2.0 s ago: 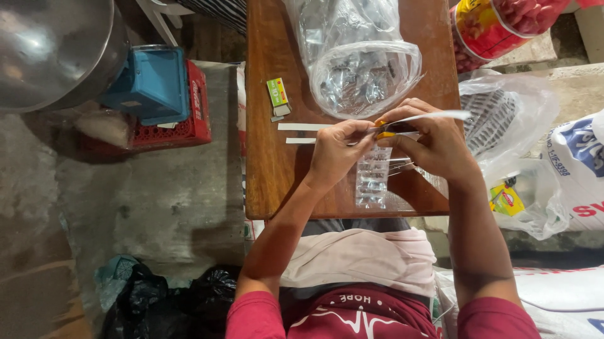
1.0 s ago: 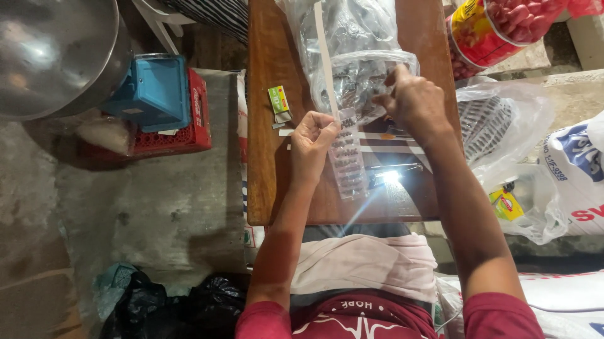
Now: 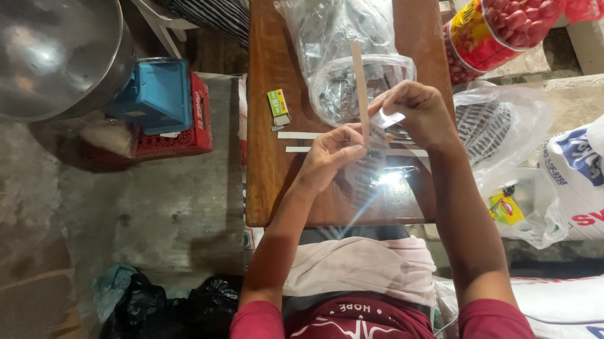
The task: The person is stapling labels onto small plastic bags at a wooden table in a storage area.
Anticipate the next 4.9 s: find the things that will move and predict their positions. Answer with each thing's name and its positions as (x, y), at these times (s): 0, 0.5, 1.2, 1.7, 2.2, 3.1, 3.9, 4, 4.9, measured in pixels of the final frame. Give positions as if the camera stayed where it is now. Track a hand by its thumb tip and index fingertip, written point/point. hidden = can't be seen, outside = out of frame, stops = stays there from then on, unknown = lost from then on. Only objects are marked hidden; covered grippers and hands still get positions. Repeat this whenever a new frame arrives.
yellow and black stapler: (398, 137) (398, 137) (398, 137) (398, 137) (398, 137) (398, 137) (398, 137) (394, 128) (387, 131)
small clear packet of dark bits: (387, 118) (386, 115) (395, 121) (369, 124) (367, 128) (367, 126) (369, 130) (370, 129) (369, 137)
left hand: (360, 151)/(362, 150) (367, 152)/(371, 144) (360, 136)/(362, 131) (363, 141)/(363, 134) (353, 134)/(361, 127) (358, 135)/(360, 131) (358, 135)/(360, 131) (359, 135)/(360, 131) (363, 142)/(365, 134)
right hand: (382, 109)/(384, 110) (402, 107)/(385, 100) (400, 108)/(399, 106) (368, 119)/(377, 117) (369, 122)/(377, 119) (380, 116)/(376, 111) (390, 122)/(390, 111) (388, 140)/(390, 115) (383, 147)/(380, 117)

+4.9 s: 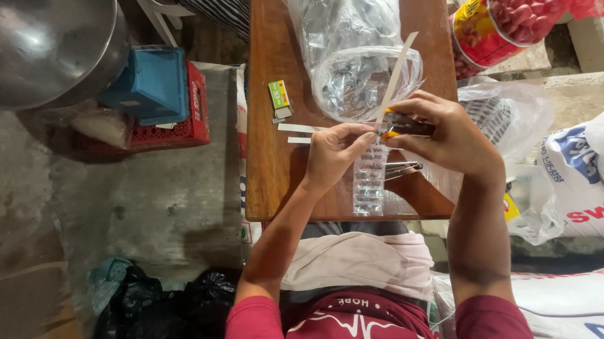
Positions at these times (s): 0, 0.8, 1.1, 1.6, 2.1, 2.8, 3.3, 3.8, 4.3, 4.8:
paper strip with attached clear packets: (372, 160) (373, 163) (372, 165) (372, 165) (373, 165) (342, 139) (349, 140) (354, 143) stops
yellow and black stapler: (408, 126) (397, 131) (397, 135) (393, 134) (395, 133) (413, 128) stops
small clear packet of dark bits: (377, 132) (376, 137) (375, 139) (374, 139) (375, 138) (341, 114) (348, 115) (354, 118) (361, 119) (360, 118)
left hand: (370, 137)/(373, 128) (373, 139)/(376, 127) (373, 140)/(375, 127) (373, 142)/(375, 127) (373, 142)/(377, 128) (334, 118)/(333, 121) (340, 118)/(339, 124) (346, 122)/(345, 126) (350, 122)/(350, 122) (349, 121)/(350, 122)
right hand: (393, 143)/(390, 112) (385, 147)/(382, 120) (382, 150)/(383, 125) (382, 149)/(384, 124) (388, 149)/(387, 125) (391, 85)/(386, 78) (358, 107)/(365, 88) (378, 96)/(382, 87) (407, 74)/(403, 70) (398, 83)/(408, 34)

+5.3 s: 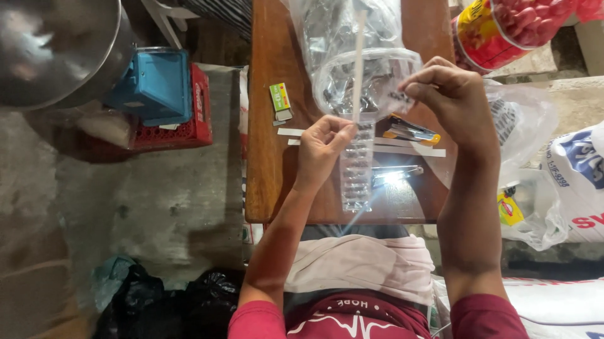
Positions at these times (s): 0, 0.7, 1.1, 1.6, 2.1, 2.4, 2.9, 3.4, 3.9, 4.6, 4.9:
yellow and black stapler: (412, 132) (412, 132) (412, 132) (412, 132) (412, 132) (400, 127) (412, 116) (396, 119) (399, 122) (385, 124) (385, 126)
small clear packet of dark bits: (397, 96) (368, 119) (364, 124) (364, 124) (368, 127) (367, 125) (365, 128) (369, 130) (370, 127) (366, 130) (365, 130)
left hand: (351, 129)/(352, 127) (361, 136)/(363, 132) (355, 127)/(359, 119) (355, 127)/(359, 122) (356, 131)/(359, 124) (356, 130)/(358, 124) (354, 130)/(357, 124) (362, 134)/(365, 126) stops
right hand: (408, 89)/(402, 85) (373, 111)/(381, 108) (365, 115)/(373, 112) (366, 118)/(375, 117) (377, 118)/(379, 117) (395, 139)/(402, 114) (411, 119)/(411, 100) (382, 136)/(383, 104) (387, 142)/(385, 104) (373, 143)/(371, 116) (373, 144)/(368, 117)

